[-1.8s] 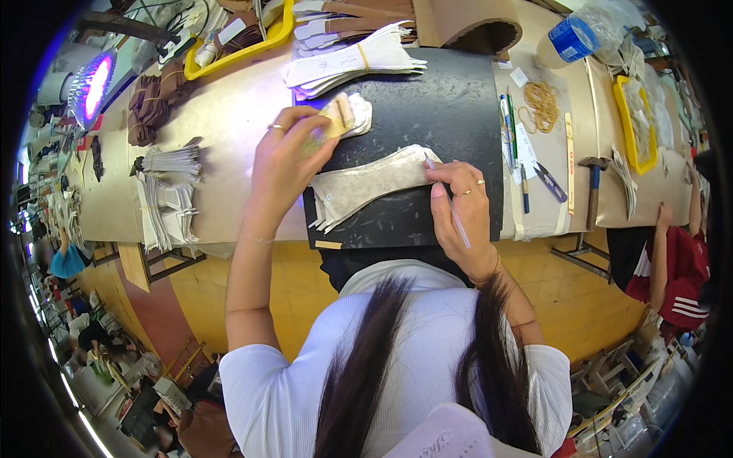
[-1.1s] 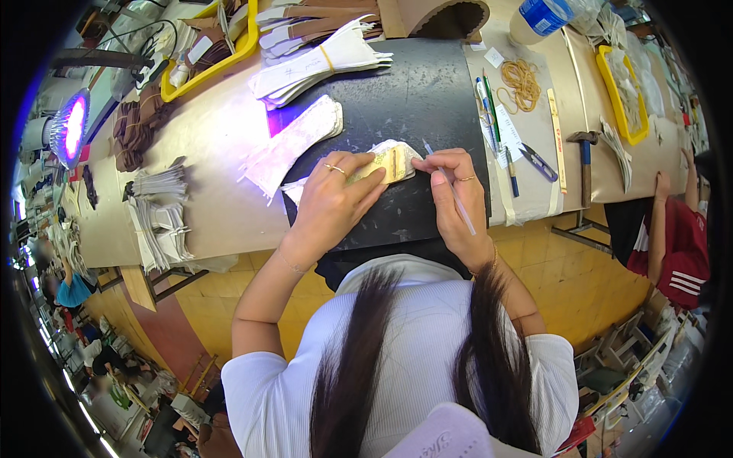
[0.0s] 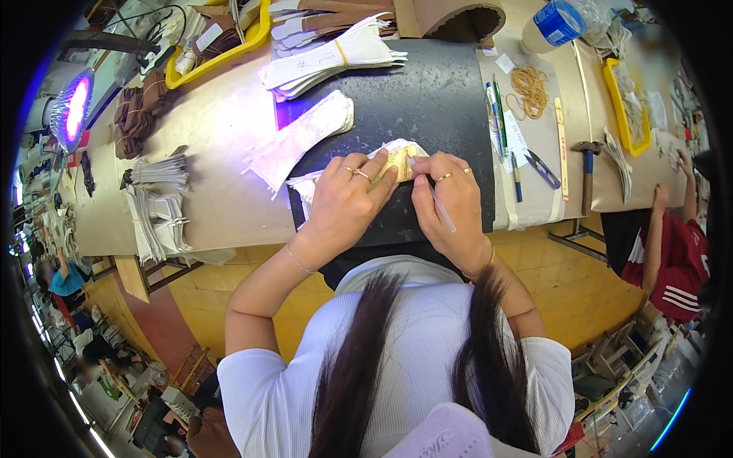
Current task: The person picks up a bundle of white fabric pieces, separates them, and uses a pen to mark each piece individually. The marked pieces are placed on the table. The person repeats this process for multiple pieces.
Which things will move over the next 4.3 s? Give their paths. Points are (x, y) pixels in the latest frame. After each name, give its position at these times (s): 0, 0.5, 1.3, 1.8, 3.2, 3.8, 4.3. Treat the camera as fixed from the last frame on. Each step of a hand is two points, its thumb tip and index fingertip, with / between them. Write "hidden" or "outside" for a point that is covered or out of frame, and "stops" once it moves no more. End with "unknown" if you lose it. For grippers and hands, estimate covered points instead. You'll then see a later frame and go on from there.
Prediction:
yellow slotted template: (395, 165) (381, 157) (370, 160) (378, 165) (394, 165) (394, 164) (385, 157)
thin translucent pen: (439, 200) (403, 196) (445, 196) (448, 191) (459, 188) (439, 200) (411, 196)
white fabric piece: (364, 174) (364, 174) (365, 168) (367, 172) (301, 137) stops
left hand: (387, 189)/(389, 172) (369, 187)/(380, 167) (367, 180)/(363, 156) (374, 188)/(370, 161) (389, 189)/(389, 171) (386, 187)/(391, 169) (372, 181)/(379, 166)
right hand: (412, 180)/(418, 173) (395, 189)/(401, 179) (431, 176)/(431, 157) (427, 187)/(426, 161) (444, 175)/(441, 159) (421, 182)/(422, 172) (402, 186)/(408, 177)

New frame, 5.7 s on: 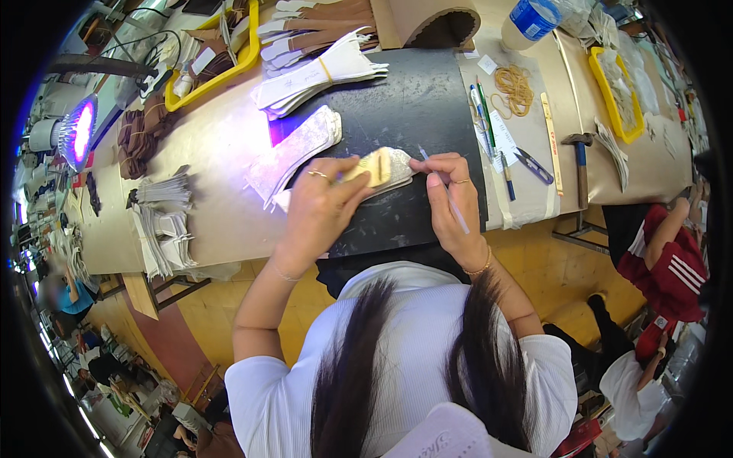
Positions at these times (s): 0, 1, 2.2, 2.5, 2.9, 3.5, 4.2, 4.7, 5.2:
yellow slotted template: (369, 171) (380, 173) (384, 177) (349, 172) (311, 135) (382, 175) (383, 181) (275, 163) (260, 141)
thin translucent pen: (446, 191) (447, 185) (453, 188) (444, 182) (449, 182) (446, 184) (448, 195) (443, 190) (394, 183)
white fabric piece: (349, 180) (295, 152) (295, 152) (295, 152) hidden hidden hidden hidden hidden
white fabric piece: hidden (356, 181) (356, 181) (329, 187) (296, 145) (294, 155) (294, 155) (294, 155) hidden
white fabric piece: hidden hidden hidden hidden (354, 185) (354, 185) (354, 185) (263, 179) (281, 155)
left hand: (360, 186)/(360, 172) (372, 194)/(372, 177) (377, 197)/(380, 181) (341, 199)/(338, 180) (313, 165)/(312, 145) (372, 198)/(377, 180) (373, 202)/(376, 185) (271, 193)/(264, 170) (255, 166)/(251, 145)
right hand: (428, 174)/(424, 165) (429, 168)/(423, 161) (427, 169)/(422, 170) (425, 167)/(418, 165) (429, 167)/(422, 163) (424, 169)/(419, 165) (425, 180)/(423, 178) (421, 172)/(417, 167) (369, 186)/(367, 171)

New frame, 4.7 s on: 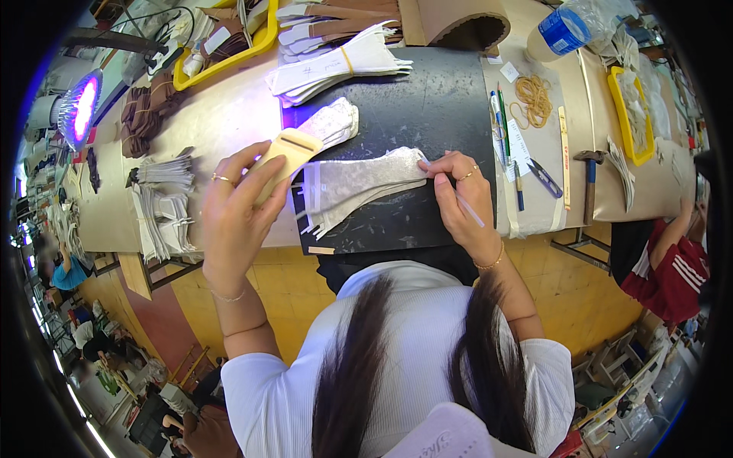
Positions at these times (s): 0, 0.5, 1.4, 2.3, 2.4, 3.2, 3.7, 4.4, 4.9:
yellow slotted template: (286, 153) (273, 129) (393, 172) (396, 175) (396, 176) (397, 174) (381, 172) (315, 126) (386, 173)
thin translucent pen: (456, 195) (408, 184) (470, 178) (444, 193) (444, 193) (461, 183) (454, 188) (443, 198) (453, 190)
white fabric piece: (273, 169) (294, 146) (306, 144) (306, 144) (306, 144) (306, 144) (306, 144) hidden hidden
white fabric piece: (362, 176) (357, 175) (365, 182) (365, 182) (365, 182) (365, 182) (363, 183) (304, 137) (306, 141)
left hand: (280, 184)/(274, 160) (265, 155)/(263, 133) (385, 196)/(386, 178) (382, 201)/(393, 178) (382, 202)/(393, 179) (386, 193)/(388, 178) (374, 192)/(365, 170) (302, 150)/(299, 132) (376, 195)/(379, 179)
right hand: (435, 174)/(432, 170) (382, 184)/(382, 169) (454, 167)/(448, 162) (425, 175)/(424, 174) (423, 173)/(423, 175) (443, 159)/(433, 151) (436, 167)/(427, 155) (428, 176)/(418, 161) (438, 170)/(428, 153)

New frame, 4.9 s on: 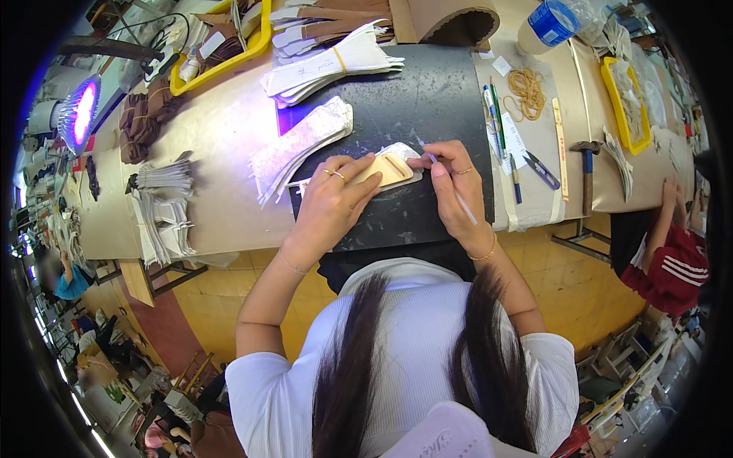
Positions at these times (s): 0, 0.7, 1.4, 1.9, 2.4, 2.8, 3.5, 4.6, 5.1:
yellow slotted template: (383, 171) (379, 170) (315, 180) (310, 133) (392, 162) (391, 162) (373, 176) (340, 174) (277, 144)
thin translucent pen: (450, 184) (426, 195) (444, 191) (458, 179) (458, 177) (443, 181) (457, 180) (432, 187) (443, 173)
white fabric piece: (360, 177) (360, 177) (298, 198) (302, 138) (299, 142) (299, 142) (299, 142) (299, 142) hidden
white fabric piece: hidden hidden (363, 178) (363, 178) (363, 178) (363, 178) (359, 185) (358, 177) (281, 149)
left hand: (374, 193)/(376, 176) (374, 193)/(380, 176) (310, 210)/(304, 185) (311, 158)/(306, 136) (388, 183)/(389, 168) (388, 183)/(390, 169) (368, 200)/(362, 180) (357, 196)/(339, 156) (288, 161)/(273, 131)
right hand: (434, 165)/(424, 149) (405, 174)/(405, 173) (421, 164)/(413, 157) (442, 158)/(434, 154) (443, 155)/(431, 152) (420, 159)/(416, 161) (440, 157)/(429, 155) (394, 181)/(407, 174) (419, 163)/(427, 152)

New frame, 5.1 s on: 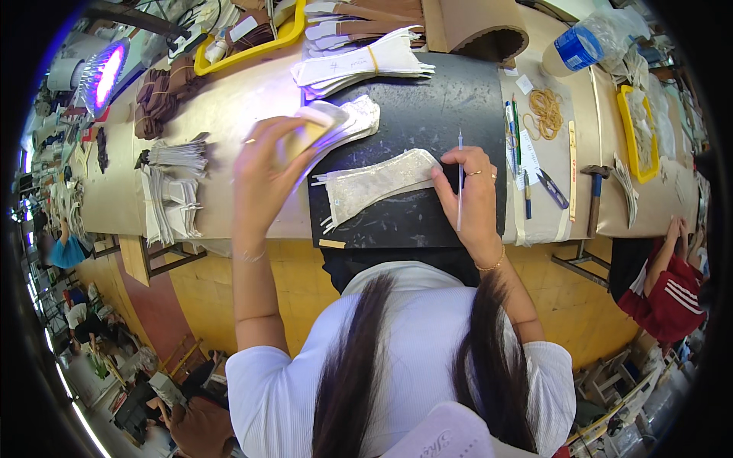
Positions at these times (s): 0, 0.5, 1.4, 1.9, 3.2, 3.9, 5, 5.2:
yellow slotted template: (302, 134) (398, 173) (406, 170) stops
thin translucent pen: (460, 181) (465, 185) (465, 191) (464, 176) (477, 179) (460, 181) (482, 184) (482, 183)
white fabric piece: (305, 140) (322, 136) (322, 136) (322, 136) hidden hidden hidden hidden
left hand: (311, 152)/(300, 120) (397, 194)/(403, 168) (404, 189)/(408, 174) (405, 188)/(409, 173) (408, 188)/(408, 174) (410, 186)/(413, 173) (406, 188)/(407, 170) (404, 190)/(405, 169)
right hand: (439, 170)/(447, 160) (451, 170)/(448, 163) (433, 169)/(428, 168) (429, 167)/(443, 175) (459, 160)/(450, 149) (430, 161)/(433, 165) (460, 167)/(454, 153) (463, 165)/(456, 152)

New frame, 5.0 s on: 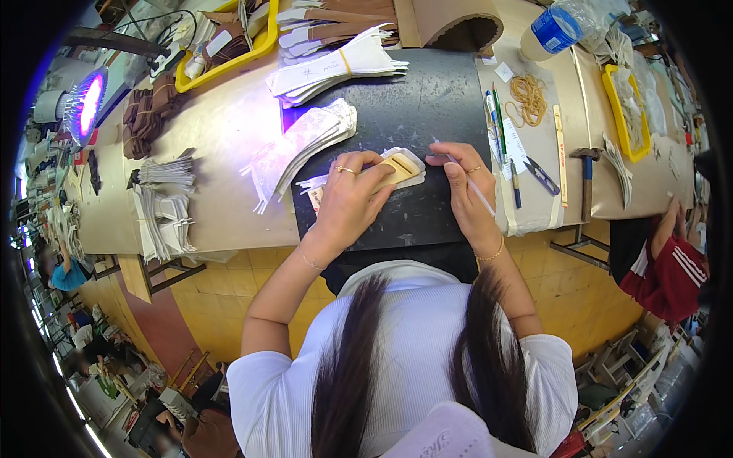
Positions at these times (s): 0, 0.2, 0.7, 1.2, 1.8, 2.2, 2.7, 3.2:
yellow slotted template: (392, 171) (391, 171) (393, 171) (364, 178) (302, 127) (393, 176) stops
thin translucent pen: (465, 177) (465, 176) (462, 174) (457, 166) (468, 176) (460, 183) (454, 191) (439, 197)
white fabric piece: (366, 179) (366, 179) (366, 179) (353, 186) (303, 135) (300, 143) stops
left hand: (389, 187)/(388, 169) (388, 190)/(386, 168) (387, 187)/(390, 157) (365, 195)/(359, 162) (303, 143)/(295, 120) (388, 196)/(388, 181) stops
right hand: (441, 161)/(435, 148) (443, 159)/(436, 146) (449, 157)/(430, 146) (454, 147)/(422, 141) (457, 158)/(436, 150) (442, 163)/(428, 155) (431, 173)/(425, 165) (415, 178)/(415, 175)

